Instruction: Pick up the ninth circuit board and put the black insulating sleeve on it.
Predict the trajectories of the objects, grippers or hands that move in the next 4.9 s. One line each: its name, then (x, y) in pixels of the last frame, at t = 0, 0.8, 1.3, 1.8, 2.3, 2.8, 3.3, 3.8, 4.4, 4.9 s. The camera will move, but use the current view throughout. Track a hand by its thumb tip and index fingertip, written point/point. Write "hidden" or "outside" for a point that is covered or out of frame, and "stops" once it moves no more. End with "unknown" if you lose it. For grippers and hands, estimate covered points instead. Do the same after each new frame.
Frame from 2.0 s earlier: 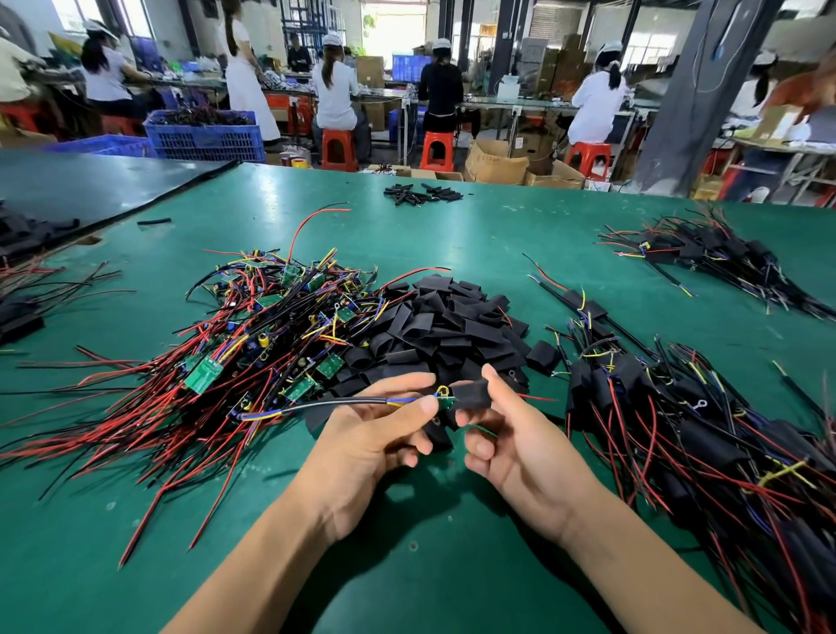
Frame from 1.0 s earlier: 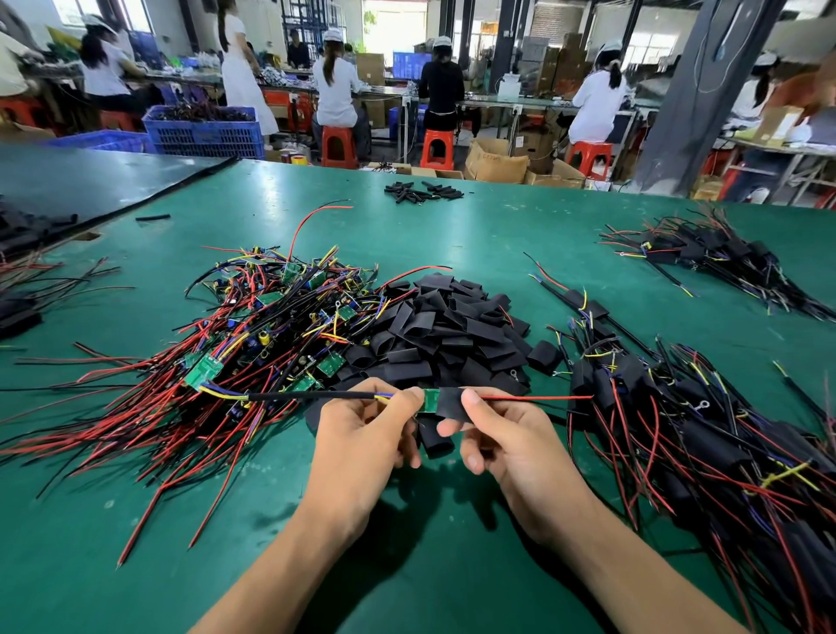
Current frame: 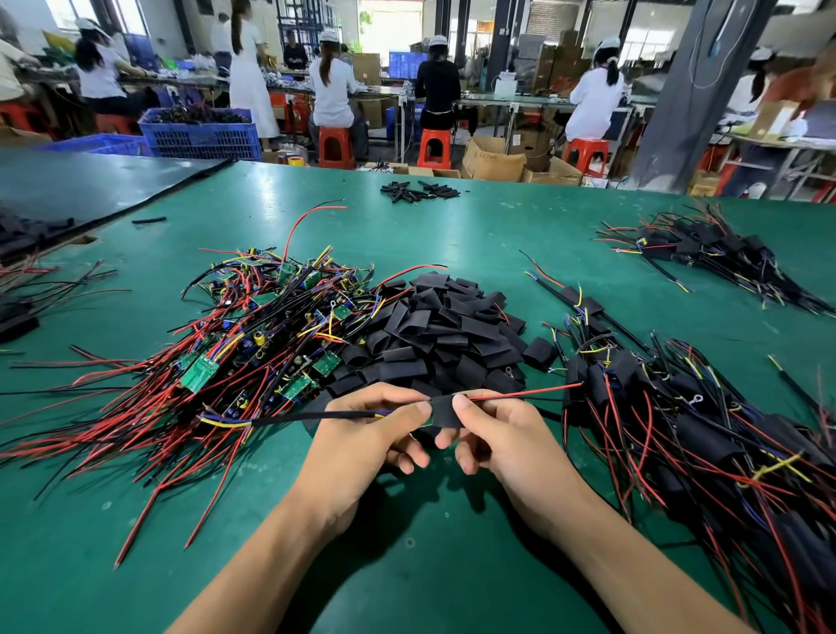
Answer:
green circuit board with wires: (431, 412) (422, 416) (428, 391) (442, 394) (446, 401) (434, 385) (432, 388) (435, 390) stops
black insulating sleeve: (445, 410) (440, 412) (448, 388) (463, 390) (463, 398) (451, 382) (449, 386) (458, 385) (448, 395) (452, 392)
left hand: (425, 413)/(426, 410) (426, 394)/(423, 413) (420, 402)/(434, 395) (429, 398)/(434, 392) (434, 400)/(437, 406) (422, 393)/(427, 385) (425, 399)/(431, 384) (428, 397)/(427, 382) (426, 406)/(424, 395) (430, 406)/(432, 390)
right hand: (452, 394)/(436, 408) (451, 396)/(434, 403) (460, 379)/(442, 376) (470, 363)/(446, 401) (466, 371)/(435, 417) (457, 384)/(446, 372) (466, 373)/(446, 375) (484, 365)/(441, 370) (467, 374)/(428, 376) (474, 376)/(457, 391)

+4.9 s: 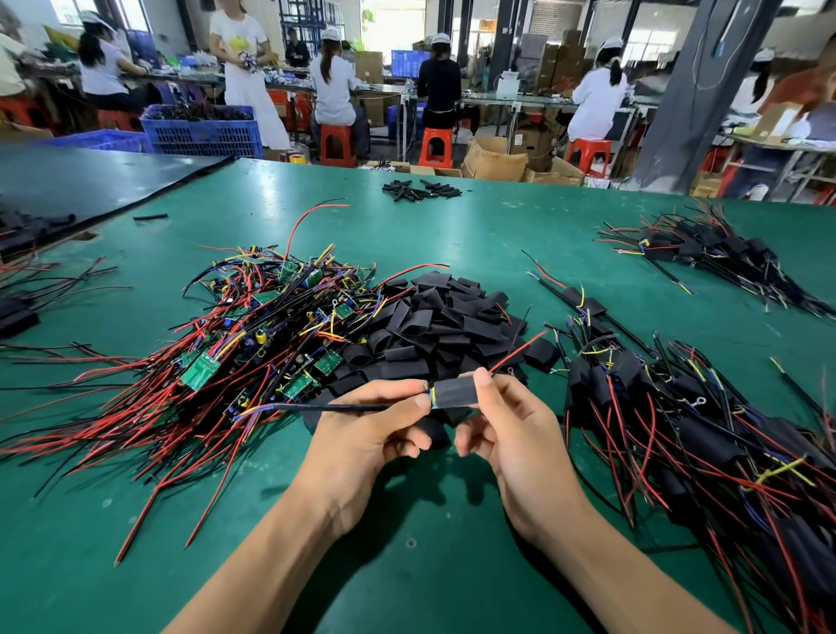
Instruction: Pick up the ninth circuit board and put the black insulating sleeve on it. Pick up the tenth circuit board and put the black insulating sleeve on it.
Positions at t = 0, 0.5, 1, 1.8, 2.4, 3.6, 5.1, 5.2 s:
green circuit board with wires: (440, 395) (438, 391) (432, 380) (436, 386) (439, 391) (440, 406) hidden hidden
black insulating sleeve: (455, 392) (454, 388) (446, 378) (444, 384) (442, 389) (443, 408) hidden hidden
left hand: (433, 406)/(434, 390) (432, 401)/(431, 386) (421, 393)/(424, 377) (431, 400)/(427, 386) (433, 406)/(431, 390) (425, 397)/(436, 381) (314, 390)/(307, 365) (311, 389)/(307, 368)
right hand: (477, 377)/(459, 392) (477, 376)/(462, 368) (468, 378)/(451, 363) (467, 381)/(440, 366) (464, 383)/(431, 378) (449, 405)/(441, 440) (545, 351)/(513, 392) (476, 375)/(471, 424)

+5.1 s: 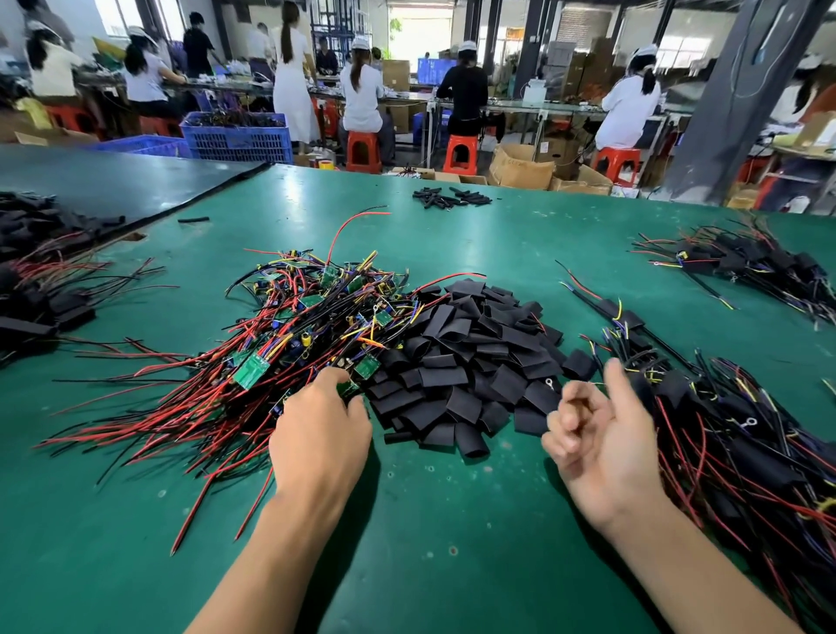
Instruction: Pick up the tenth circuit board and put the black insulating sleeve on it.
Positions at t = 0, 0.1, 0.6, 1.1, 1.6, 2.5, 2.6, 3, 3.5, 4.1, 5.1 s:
green circuit board with wires: hidden hidden hidden (352, 378) (462, 393) (550, 376) (556, 380) (514, 422) (428, 396) (402, 396) (390, 391)
left hand: (355, 393)/(348, 368) (352, 392)/(348, 371) (348, 387)/(355, 383) (361, 364)/(370, 363) (463, 409)/(479, 402) (491, 421)/(493, 414) (484, 411)/(486, 391) (496, 416)/(503, 388) (416, 379)/(430, 387) (391, 374)/(402, 383) (376, 372)/(391, 378)
right hand: (589, 364)/(556, 404) (518, 385)/(513, 434) (490, 409)/(492, 451) (485, 410)/(490, 452) (485, 389)/(459, 414) (548, 369)/(523, 366) (540, 386)/(513, 372) (510, 429)/(512, 436) (540, 395)/(539, 391) (545, 400)/(554, 377) (534, 398)/(539, 373)

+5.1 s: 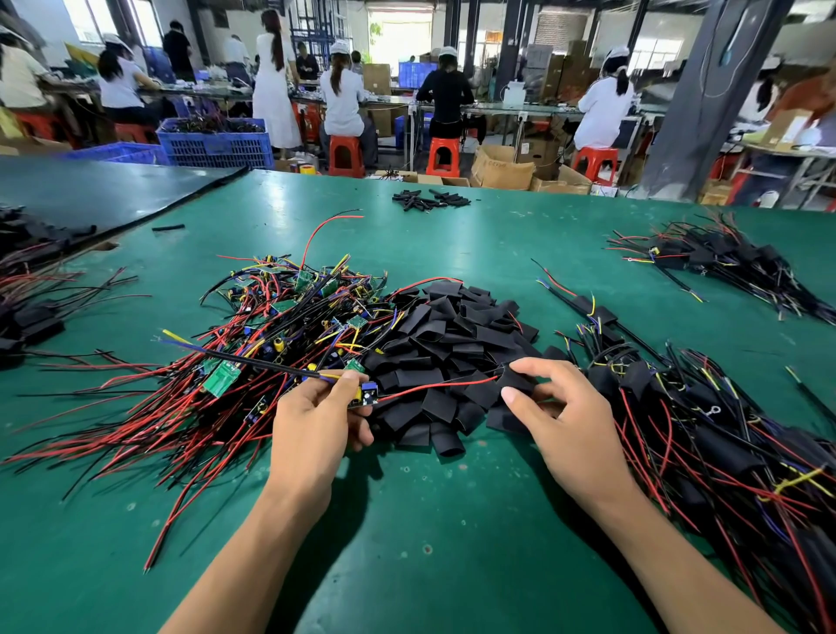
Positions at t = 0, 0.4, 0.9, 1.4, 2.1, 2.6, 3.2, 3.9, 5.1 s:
green circuit board with wires: (364, 393) (363, 397) (356, 389) (388, 393) (427, 418) (427, 422) (437, 401) (438, 393) (437, 409)
black insulating sleeve: (516, 382) (516, 377) (491, 403) (463, 419) (455, 421) (453, 424) (460, 393) (459, 392) (445, 408)
left hand: (350, 375)/(364, 381) (351, 377)/(365, 386) (343, 361)/(355, 383) (379, 365)/(386, 390) (430, 402)/(428, 422) (438, 412)/(440, 430) (429, 403)/(444, 415) (435, 402)/(444, 400) (436, 409)/(442, 413)
right hand: (507, 395)/(510, 370) (507, 389)/(515, 365) (486, 422)/(484, 390) (457, 441)/(452, 401) (454, 441)/(451, 396) (449, 448)/(445, 393) (485, 389)/(468, 368) (476, 387)/(458, 377) (471, 403)/(455, 386)

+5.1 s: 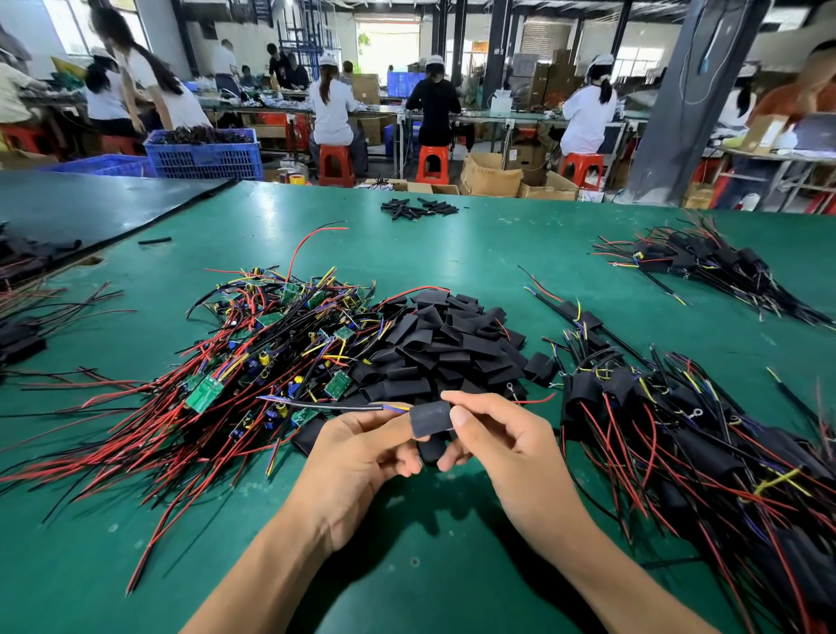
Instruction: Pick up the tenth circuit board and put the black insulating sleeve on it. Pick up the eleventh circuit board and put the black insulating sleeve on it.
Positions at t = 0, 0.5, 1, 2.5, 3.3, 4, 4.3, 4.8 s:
green circuit board with wires: (423, 420) (421, 413) (488, 387) hidden hidden hidden hidden hidden
black insulating sleeve: (431, 418) (427, 413) (494, 390) hidden hidden hidden hidden hidden
green circuit board with wires: (338, 384) (338, 384) (338, 384) (338, 389) (358, 363) (433, 409) (460, 393) (503, 368)
black insulating sleeve: hidden hidden hidden (433, 452) (439, 436) (461, 429) (458, 424) (470, 383)
left hand: (421, 420)/(429, 423) (423, 426)/(424, 415) (433, 424)/(436, 419) (341, 407)/(331, 382) (353, 379)/(347, 350) (414, 418)/(433, 397) (432, 424)/(450, 406) (428, 402)/(437, 397)
right hand: (456, 412)/(440, 397) (448, 404)/(459, 454) (491, 372)/(471, 422) (483, 392)/(478, 423) (442, 446)/(441, 427) (468, 417)/(445, 408) (446, 428)/(436, 388) (490, 386)/(485, 380)

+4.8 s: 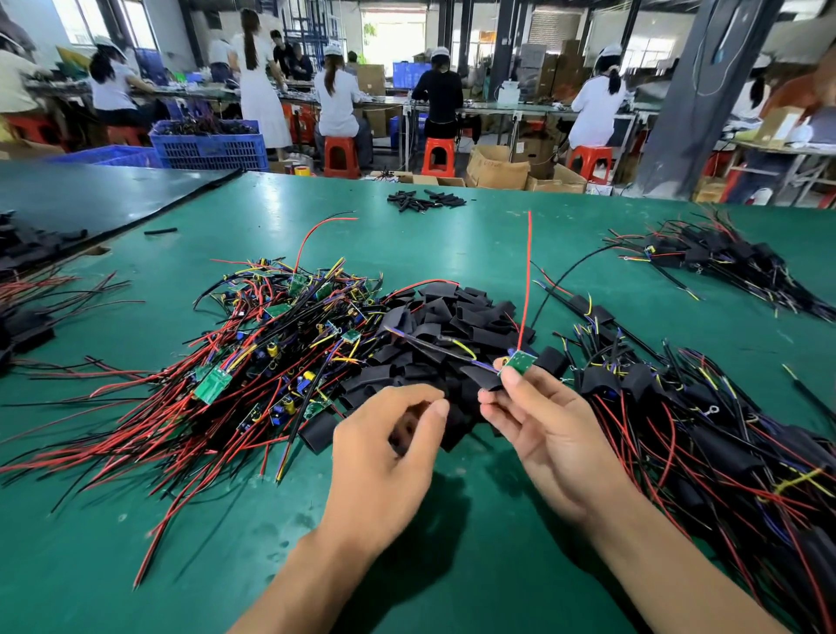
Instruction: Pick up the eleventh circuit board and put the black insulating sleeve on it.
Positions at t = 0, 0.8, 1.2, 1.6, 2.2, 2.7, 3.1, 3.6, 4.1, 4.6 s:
green circuit board with wires: (520, 362) (461, 415) (390, 402) (397, 411) (396, 408) (385, 413) (376, 411) (373, 400) (375, 407) (360, 403)
black insulating sleeve: (482, 376) (444, 439) (481, 436) (488, 431) (511, 397) (510, 424) (493, 434) (491, 426) (482, 430) (477, 432)
left hand: (440, 395)/(449, 391) (428, 387)/(436, 400) (370, 376)/(373, 376) (404, 404)/(398, 401) (402, 402)/(404, 392) (402, 417)/(401, 395) (391, 391)/(395, 389) (396, 401)/(393, 385) (401, 419)/(389, 398) (387, 406)/(375, 394)
right hand: (504, 380)/(498, 374) (451, 438)/(455, 412) (483, 431)/(465, 430) (465, 442)/(472, 407) (496, 377)/(495, 377) (493, 426)/(496, 425) (497, 414)/(481, 417) (483, 429)/(464, 416) (480, 429)/(471, 413) (472, 443)/(464, 434)

